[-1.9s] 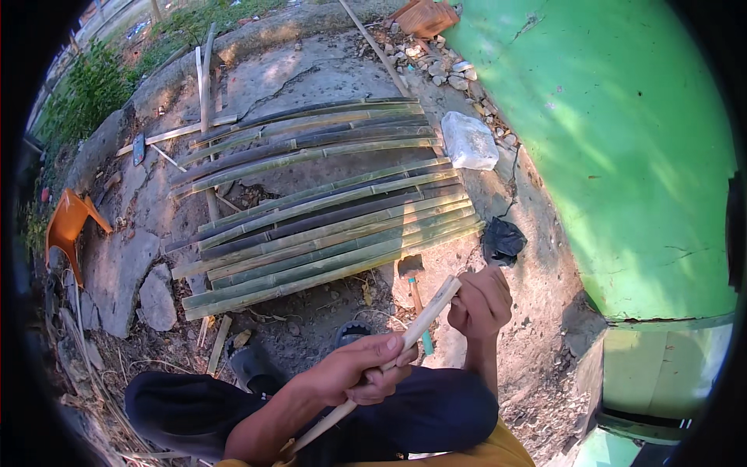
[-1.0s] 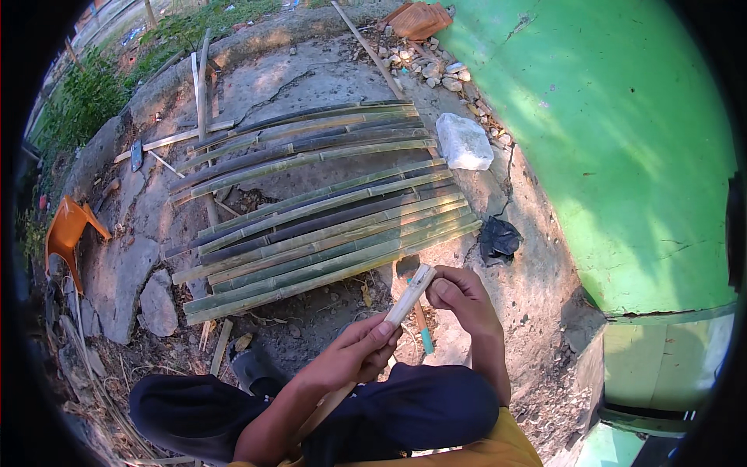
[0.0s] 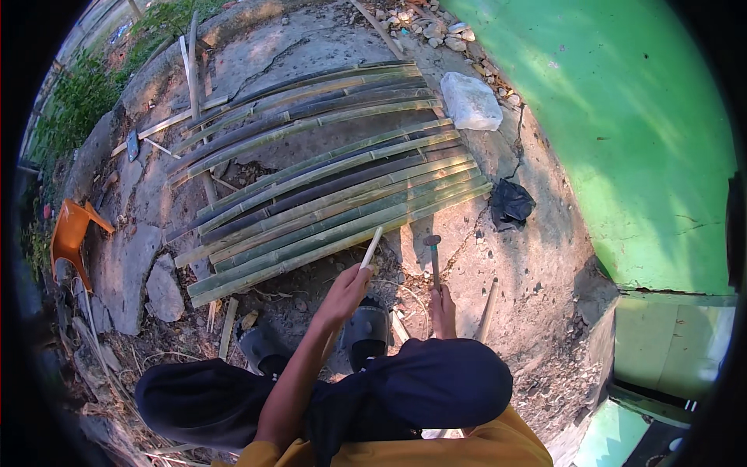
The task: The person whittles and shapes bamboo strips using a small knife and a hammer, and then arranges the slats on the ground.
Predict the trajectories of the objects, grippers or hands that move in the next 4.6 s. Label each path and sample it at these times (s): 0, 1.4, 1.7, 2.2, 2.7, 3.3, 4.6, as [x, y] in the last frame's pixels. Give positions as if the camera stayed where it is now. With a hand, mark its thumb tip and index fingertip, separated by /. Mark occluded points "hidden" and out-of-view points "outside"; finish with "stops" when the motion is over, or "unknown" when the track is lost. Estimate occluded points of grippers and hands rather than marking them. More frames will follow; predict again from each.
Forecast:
short thin bamboo strip: [356, 280] [399, 267] [407, 266] [403, 269] [402, 266] [404, 263] [384, 306]
hammer with teal grip: [435, 271] [432, 262] [428, 276] [427, 280] [444, 273] [423, 287] [417, 293]
left hand: [367, 265]/[362, 284] [401, 276]/[397, 279] [403, 270]/[397, 269] [398, 275]/[392, 276] [397, 273]/[393, 275] [400, 275]/[395, 275] [401, 267]/[398, 284]
right hand: [429, 289]/[429, 288] [433, 281]/[435, 281] [430, 290]/[434, 289] [425, 291]/[428, 290] [435, 295]/[437, 294] [426, 303]/[429, 304] [413, 251]/[414, 248]

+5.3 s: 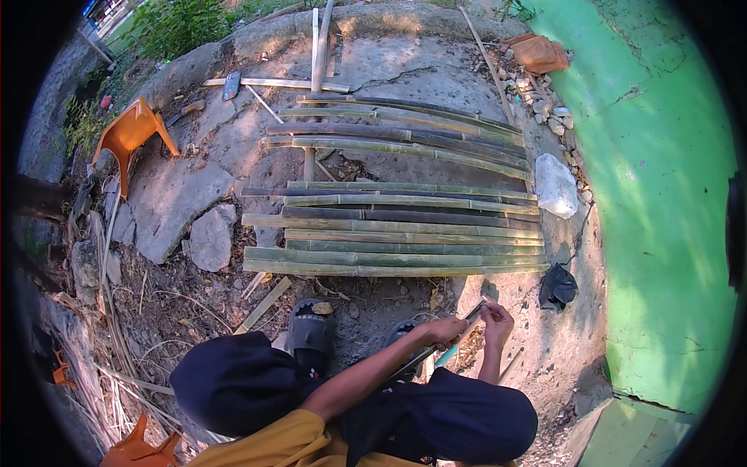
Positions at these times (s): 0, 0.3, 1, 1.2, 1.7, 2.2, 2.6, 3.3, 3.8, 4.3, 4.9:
short thin bamboo strip: [438, 343] [442, 341] [451, 324] [457, 319] [460, 320] [461, 316] [458, 320] [461, 315] [461, 314] [464, 320] [458, 316]
left hand: [467, 320]/[463, 330] [467, 319]/[459, 330] [458, 320]/[448, 326] stops
right hand: [484, 305]/[486, 302] [489, 302]/[489, 298] [491, 290]/[495, 283] [492, 300]/[496, 290] [485, 295]/[486, 290] [481, 301]/[489, 291] [479, 308]/[477, 305] [482, 304]/[483, 302] [482, 301]/[487, 293] [490, 306]/[489, 297] [486, 299]/[479, 304]

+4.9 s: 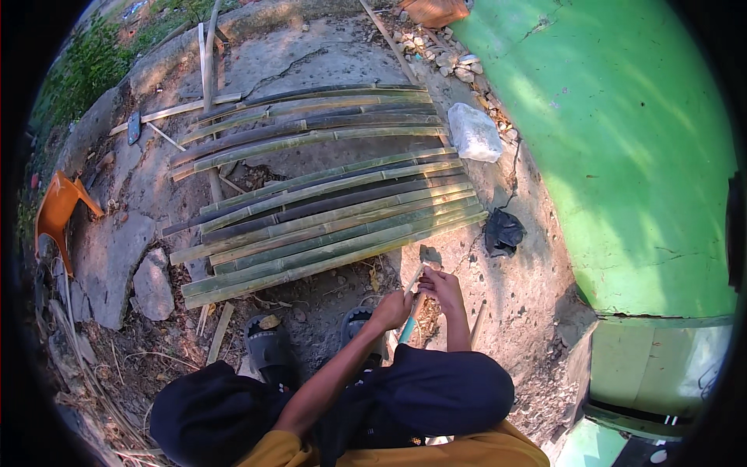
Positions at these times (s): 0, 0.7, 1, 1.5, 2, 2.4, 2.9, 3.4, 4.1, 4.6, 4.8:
short thin bamboo strip: [406, 290] [406, 291] [408, 291] [407, 292] [406, 288] [407, 288] [403, 288] [403, 289] [392, 293] [377, 302] [372, 305]
left hand: [412, 290]/[404, 300] [412, 287]/[406, 300] [413, 290]/[406, 300] [415, 289]/[407, 302] [412, 286]/[405, 302] [411, 289]/[403, 299] [406, 289]/[396, 294] [406, 289]/[398, 299] [398, 293]/[392, 307] [388, 295]/[383, 308] [386, 292]/[383, 306]
right hand: [429, 265]/[424, 271] [423, 269]/[424, 265] [426, 269]/[424, 271] [429, 272]/[427, 269] [425, 267]/[428, 265] [426, 268]/[428, 264] [420, 267]/[415, 274] [420, 268]/[421, 269] [413, 275]/[412, 275] [411, 288]/[413, 289] [416, 307]/[430, 301]

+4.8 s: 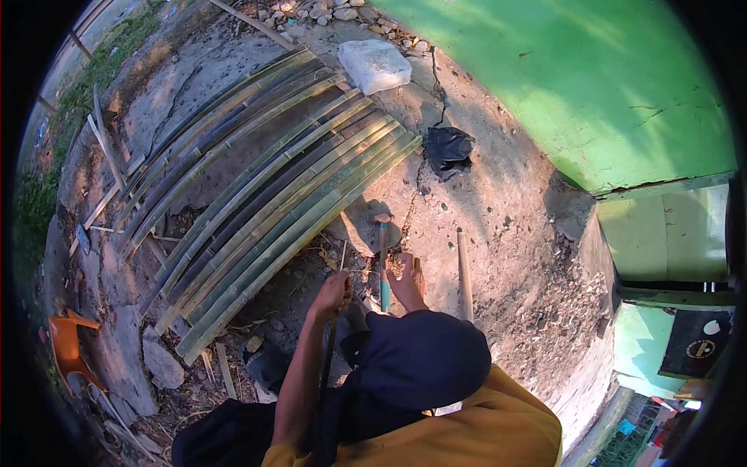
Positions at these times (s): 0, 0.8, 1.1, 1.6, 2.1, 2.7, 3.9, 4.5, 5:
short thin bamboo strip: [338, 286] [357, 252] [353, 248] [356, 243] [355, 242] [357, 247] [348, 255] stops
hammer with teal grip: [383, 262] [385, 259] [391, 245] [382, 257] [380, 256] [386, 255] [385, 243] [374, 238] [377, 238]
left hand: [347, 266]/[350, 282] [360, 258]/[351, 259] [355, 258]/[349, 258] [360, 256]/[352, 254] [358, 265]/[356, 265] [355, 250]/[350, 257] [353, 255]/[354, 267] [352, 255]/[348, 261] [354, 257]/[345, 258]
right hand: [389, 266]/[401, 253] [378, 263]/[387, 259] [392, 261]/[397, 253] [387, 276]/[392, 268] [384, 273]/[389, 265] [388, 270]/[391, 271] [389, 257]/[393, 256] [385, 253]/[388, 249] [383, 256]/[387, 254]

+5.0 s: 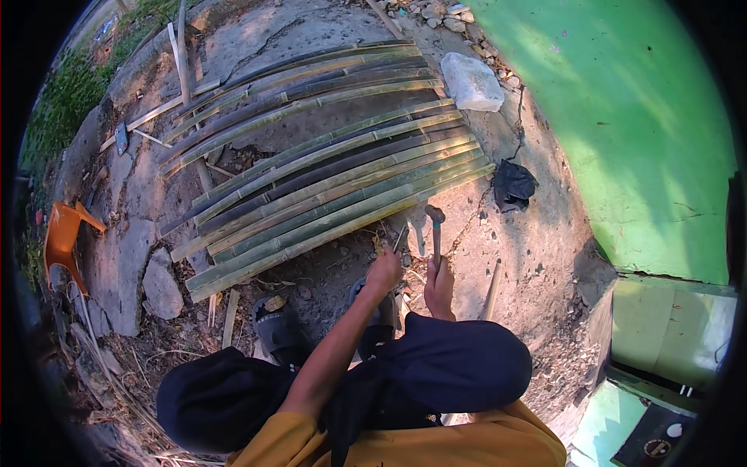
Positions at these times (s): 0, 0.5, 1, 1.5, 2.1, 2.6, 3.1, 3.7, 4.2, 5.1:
short thin bamboo strip: [396, 246] [397, 246] [396, 244] [398, 248] [383, 281] [384, 279] [402, 265] [405, 261] stops
hammer with teal grip: [437, 242] [451, 241] [440, 251] [427, 256] [439, 243] [442, 238] [435, 263] [437, 259] [434, 264] [444, 247]
left hand: [402, 252]/[391, 250] [401, 252]/[391, 251] [401, 248]/[393, 249] [403, 246]/[400, 255] [399, 243]/[398, 260] [401, 243]/[400, 260] [410, 266]/[395, 270] [403, 268]/[394, 268] stops
right hand: [434, 261]/[437, 260] [440, 259]/[442, 258] [435, 264]/[437, 264] [430, 263]/[434, 264] [433, 257]/[436, 258] [435, 250]/[438, 256] [432, 273]/[434, 276] [437, 266]/[438, 269] [438, 271]/[442, 273] [439, 265]/[442, 266]

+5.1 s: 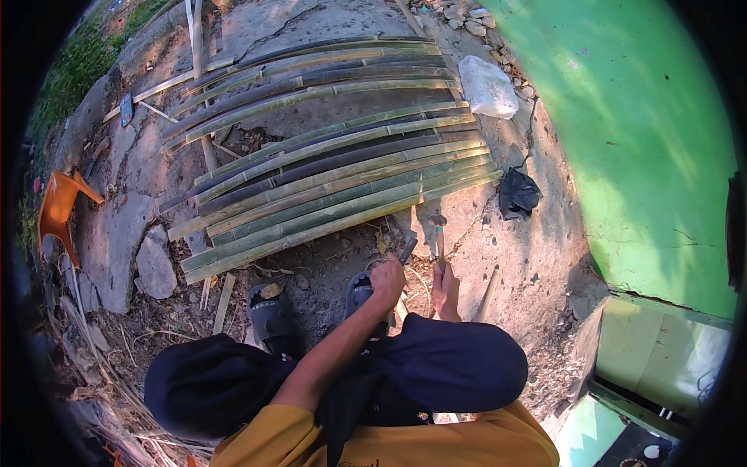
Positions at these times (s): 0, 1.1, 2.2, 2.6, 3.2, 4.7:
short thin bamboo strip: [403, 256] [400, 258] [385, 271] [378, 275] [379, 272] [311, 127]
hammer with teal grip: [440, 249] [431, 251] [427, 267] [432, 256] [438, 253] [418, 226]
left hand: [394, 264]/[390, 262] [391, 259]/[387, 259] [388, 265]/[383, 256] [383, 265]/[380, 255] [385, 268]/[382, 257] [376, 234]/[375, 223]
right hand: [433, 266]/[436, 267] [431, 264]/[432, 266] [433, 266]/[433, 269] [431, 267]/[429, 271] [435, 268]/[431, 270] [404, 244]/[405, 240]

